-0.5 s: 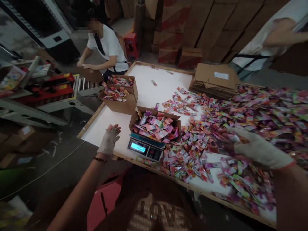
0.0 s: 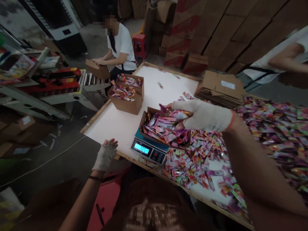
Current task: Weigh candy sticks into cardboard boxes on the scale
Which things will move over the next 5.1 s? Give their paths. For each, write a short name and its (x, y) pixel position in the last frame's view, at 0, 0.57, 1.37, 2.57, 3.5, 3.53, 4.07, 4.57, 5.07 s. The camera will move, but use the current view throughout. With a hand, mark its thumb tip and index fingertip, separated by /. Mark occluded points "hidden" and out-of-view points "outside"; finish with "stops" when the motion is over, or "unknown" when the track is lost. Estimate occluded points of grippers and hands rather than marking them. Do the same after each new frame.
handful of candy sticks: (174, 116) (205, 111) (187, 116) hidden hidden hidden hidden hidden hidden
handful of candy sticks: hidden hidden hidden (182, 157) (234, 143) (238, 147) hidden hidden hidden
left hand: (107, 140)/(114, 140) (120, 140)/(125, 140) (122, 146)/(125, 145) unknown
right hand: (177, 125)/(167, 111) (198, 117)/(195, 102) (193, 112)/(188, 113) (186, 169)/(181, 159) (228, 150)/(233, 146) (231, 152)/(239, 149) unknown

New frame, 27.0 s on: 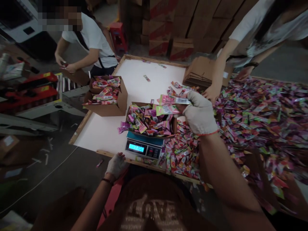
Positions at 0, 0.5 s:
handful of candy sticks: (172, 104) (207, 120)
left hand: (120, 154)/(120, 153) (116, 148)/(117, 146)
right hand: (171, 106)/(176, 105) (202, 124)/(212, 123)

